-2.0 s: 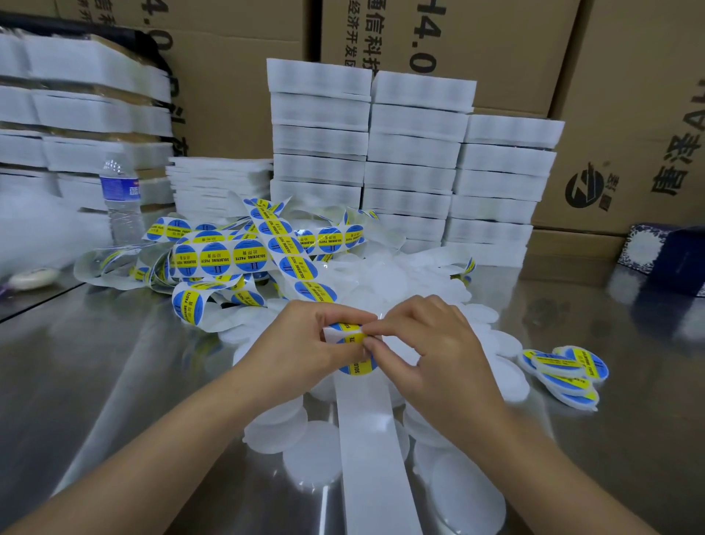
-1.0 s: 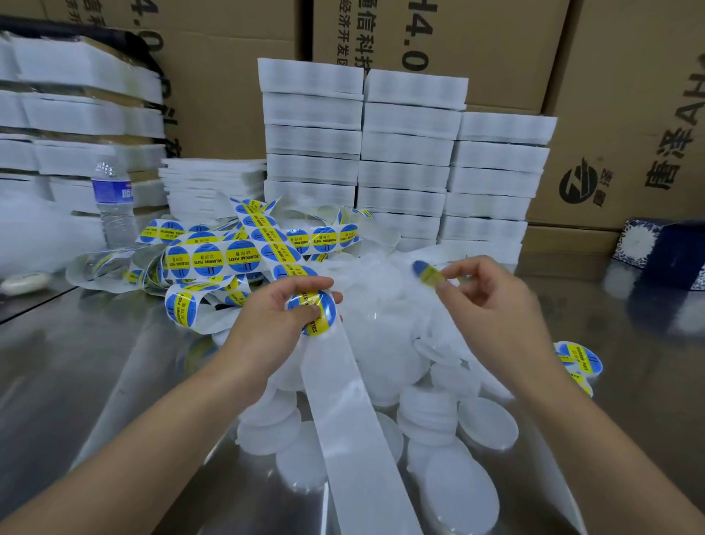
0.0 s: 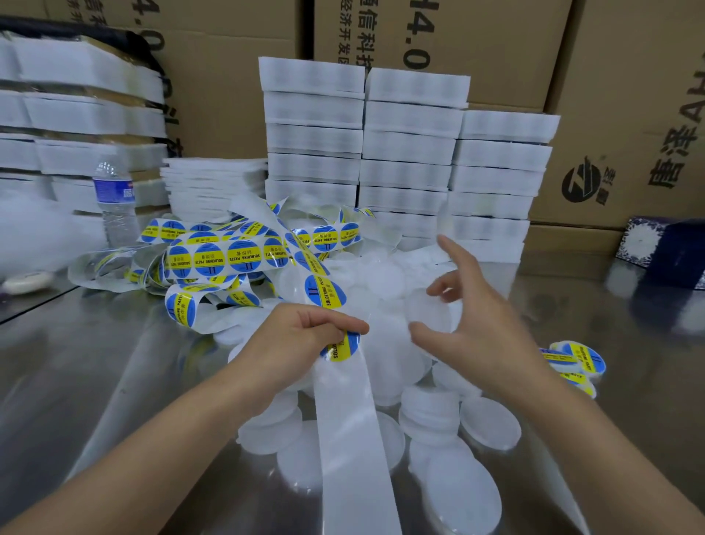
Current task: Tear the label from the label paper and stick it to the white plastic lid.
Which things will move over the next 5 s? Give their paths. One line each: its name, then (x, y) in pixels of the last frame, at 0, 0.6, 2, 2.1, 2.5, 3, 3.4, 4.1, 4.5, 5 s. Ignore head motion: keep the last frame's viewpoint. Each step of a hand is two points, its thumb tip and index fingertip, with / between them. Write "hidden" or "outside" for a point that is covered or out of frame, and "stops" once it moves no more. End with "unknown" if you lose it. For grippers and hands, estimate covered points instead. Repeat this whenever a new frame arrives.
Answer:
long strip of label paper: (340, 362) (345, 355) (339, 357) (339, 358) (338, 356) (337, 357) (343, 360) (347, 369) (340, 389) (339, 392)
round blue and yellow label: (445, 218) (394, 245) (377, 312) (375, 313) (373, 312) (372, 316) (374, 319) (384, 322) (389, 337) (386, 343)
white plastic lid: (428, 313) (375, 331) (371, 318) (371, 317) (371, 314) (370, 317) (373, 319) (382, 320) (387, 336) (386, 343)
round blue and yellow label: (339, 344) (337, 329) (332, 334) (332, 335) (332, 333) (330, 334) (335, 337) (341, 347) (334, 352) (334, 353)
round blue and yellow label: (325, 291) (320, 281) (320, 285) (320, 284) (320, 284) (320, 282) (324, 286) (330, 291) (338, 310) (340, 312)
left hand: (336, 330)/(370, 327) (340, 333)/(371, 307) (365, 317)/(362, 331) (366, 318)/(363, 332) (363, 317)/(361, 332) (364, 316)/(359, 335) (365, 316)/(365, 337) (379, 334)/(373, 348) (386, 378)/(388, 373) (389, 375)/(364, 384)
right hand: (406, 325)/(432, 232) (362, 340)/(391, 257) (425, 281)/(399, 311) (422, 281)/(394, 311) (421, 284)/(391, 314) (431, 281)/(395, 307) (442, 276)/(404, 307) (374, 315)/(383, 331) (356, 342)/(397, 349) (370, 318)/(401, 354)

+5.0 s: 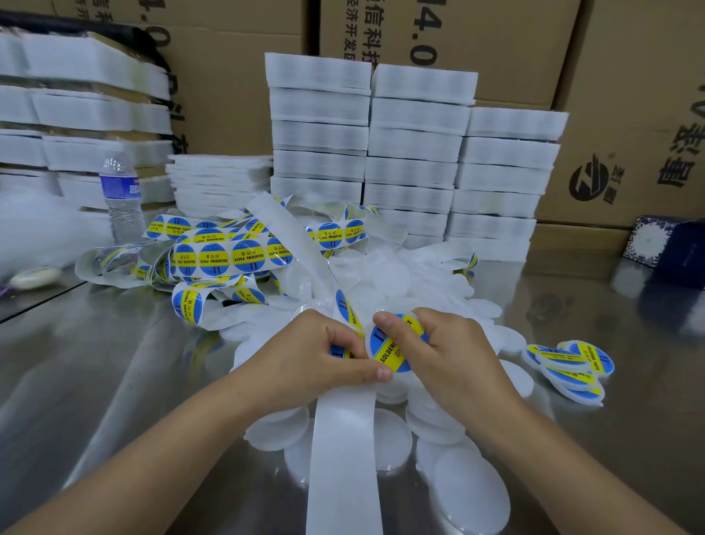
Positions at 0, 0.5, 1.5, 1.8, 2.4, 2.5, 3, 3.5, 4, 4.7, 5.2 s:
long strip of label paper: (347, 390) (347, 388) (351, 371) (354, 377) (347, 379) (348, 381) (345, 380) (331, 356) (332, 359) (373, 379) (348, 376)
round blue and yellow label: (397, 342) (395, 341) (533, 308) (539, 321) (557, 360) (557, 360) (557, 360) (557, 360) hidden hidden hidden
white plastic lid: (397, 342) (395, 341) (533, 310) (539, 323) (557, 363) (557, 363) (557, 363) (557, 363) hidden hidden hidden
round blue and yellow label: (342, 351) (339, 348) (349, 337) (352, 344) (354, 351) (355, 352) (352, 357) (337, 370) (482, 332) (489, 315) hidden
round blue and yellow label: (348, 310) (346, 307) (346, 296) (349, 298) (344, 309) (344, 310) (351, 305) (325, 317) (333, 328) (369, 350) (350, 351)
left hand: (397, 374)/(371, 383) (391, 367)/(368, 377) (373, 351)/(373, 266) (376, 344)/(347, 264) (375, 342)/(384, 320) (371, 343)/(382, 324) (353, 333)/(390, 309) (331, 322)/(348, 281) (332, 337)/(365, 294) (370, 354)/(410, 338) (356, 335)/(382, 334)
right hand: (379, 316)/(409, 353) (404, 306)/(403, 349) (507, 314)/(544, 297) (545, 348)/(571, 338) (378, 339)/(375, 331) (379, 339)/(376, 334) (377, 347)/(375, 346) (366, 376)/(365, 379) (497, 358)/(482, 334) (511, 385)/(491, 319) (492, 386)/(486, 315)

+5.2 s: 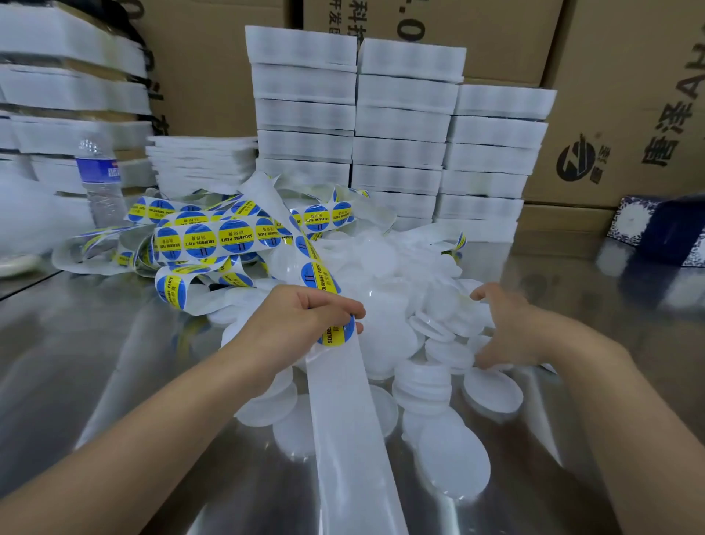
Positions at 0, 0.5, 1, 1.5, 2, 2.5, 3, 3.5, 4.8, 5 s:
round blue and yellow label: hidden hidden hidden (428, 219) (400, 226) (390, 282) (372, 290) stops
white plastic lid: (485, 350) (487, 351) (483, 347) (411, 289) (380, 298) (374, 298) (370, 293) stops
left hand: (342, 314)/(368, 311) (344, 305)/(369, 310) (342, 306)/(368, 310) (371, 298)/(375, 314) (371, 302)/(371, 312) (360, 299)/(364, 307) (360, 298)/(365, 304) (359, 295)/(364, 305) stops
right hand: (476, 361)/(471, 293) (470, 350)/(475, 299) (475, 349)/(481, 294) (422, 277)/(437, 226) (391, 283)/(410, 236) (425, 233)/(415, 283) (409, 243)/(395, 288) (408, 245)/(392, 290) (418, 251)/(403, 292) (382, 264)/(376, 288)

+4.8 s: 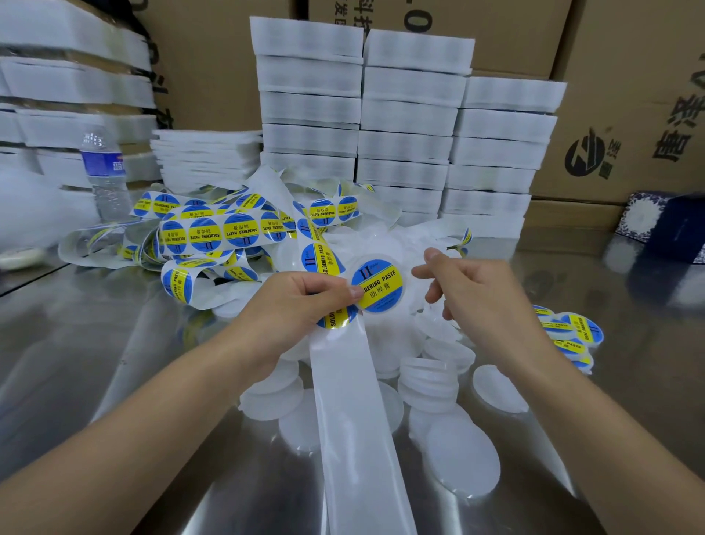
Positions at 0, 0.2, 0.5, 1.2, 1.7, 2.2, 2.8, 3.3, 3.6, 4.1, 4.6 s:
long strip of label paper: (337, 336) (341, 337) (346, 347) (341, 358) (341, 357) (343, 354) (340, 346) (340, 340) (337, 339) (346, 348) (345, 352)
round blue and yellow label: (377, 286) (380, 282) (394, 292) (397, 302) (396, 304) (395, 305) (381, 301) (466, 320) (524, 334) stops
white plastic lid: (377, 286) (381, 282) (393, 290) (397, 301) (397, 302) (396, 304) (381, 300) (466, 322) (523, 338) stops
round blue and yellow label: (336, 313) (339, 314) (347, 324) (342, 331) (339, 328) (342, 325) (340, 323) (340, 316) (337, 308) (350, 316) (350, 320)
left hand: (369, 284)/(369, 295) (369, 284)/(375, 293) (385, 310)/(384, 313) (389, 333)/(377, 344) (389, 333)/(377, 342) (383, 330)/(375, 334) (368, 305)/(374, 311) (343, 308)/(373, 301) (350, 311)/(361, 249) (362, 320)/(364, 230) (366, 321)/(375, 232)
right hand: (426, 244)/(411, 286) (390, 257)/(383, 282) (360, 282)/(378, 288) (363, 289)/(389, 311) (377, 278)/(399, 317) (403, 262)/(408, 319) (355, 325)/(366, 263) (522, 328)/(534, 306) (537, 319)/(538, 302) (364, 306)/(359, 290) (369, 305)/(365, 295)

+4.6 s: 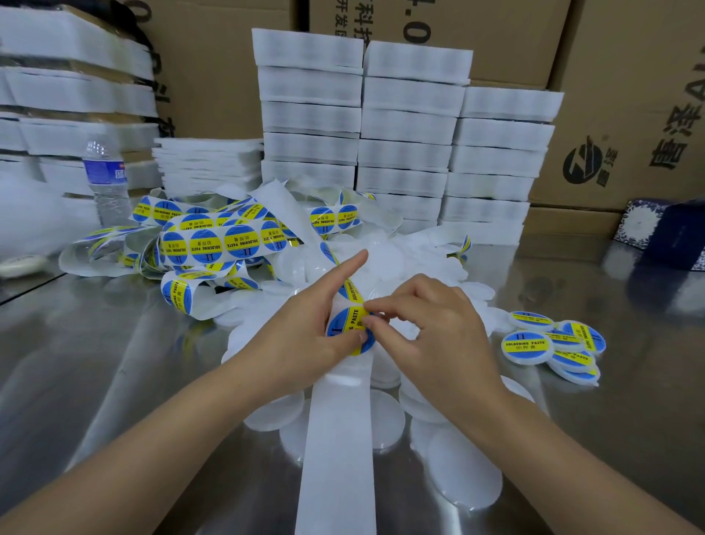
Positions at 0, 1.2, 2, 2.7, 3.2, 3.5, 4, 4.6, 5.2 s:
long strip of label paper: (346, 362) (303, 310) (305, 315) (308, 314) (334, 331) (333, 338) (333, 331) stops
round blue and yellow label: (351, 330) (431, 252) (513, 263) (539, 238) (410, 227) (392, 223) (390, 285) (373, 296) (368, 295)
white plastic lid: hidden hidden (491, 321) (509, 292) (386, 306) (370, 310) (371, 304) (370, 299) (367, 296)
left hand: (367, 330)/(376, 243) (308, 295)/(306, 234) (309, 302)/(329, 268) (313, 303)/(343, 282) (361, 299)/(367, 316) (361, 306)/(364, 317) (359, 301)/(365, 310) stops
right hand: (370, 315)/(366, 304) (447, 258)/(451, 255) (478, 318)/(503, 267) (492, 294)/(531, 247) (367, 323)/(399, 235) (353, 329)/(378, 242) (432, 251)/(407, 286) (419, 261)/(390, 295) (420, 263)/(385, 290)

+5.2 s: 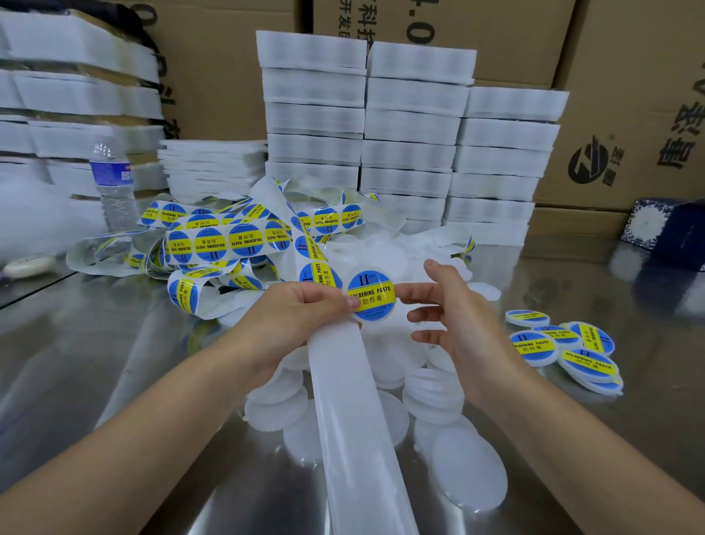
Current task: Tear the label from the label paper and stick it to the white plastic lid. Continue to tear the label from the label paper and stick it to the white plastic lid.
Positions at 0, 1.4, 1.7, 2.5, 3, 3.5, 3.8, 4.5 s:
long strip of label paper: (334, 331) (349, 348) (354, 370) (352, 370) (352, 370) (350, 355) (339, 336) (333, 323)
round blue and yellow label: (371, 296) (393, 307) (394, 317) (396, 320) (394, 320) (426, 293) (536, 296) hidden
white plastic lid: (370, 297) (392, 306) (393, 316) (395, 320) (394, 320) (426, 293) (538, 296) hidden
left hand: (363, 299)/(368, 306) (381, 317)/(387, 322) (390, 363)/(379, 347) (390, 354)/(378, 355) (391, 351)/(379, 354) (387, 329)/(389, 327) (358, 309)/(375, 277) (352, 294)/(313, 231)
right hand: (423, 263)/(389, 290) (362, 300)/(376, 288) (350, 321)/(372, 310) (373, 292)/(397, 333) (387, 277)/(396, 329) (438, 246)/(456, 308) (551, 275)/(555, 304) (390, 258)/(389, 262)

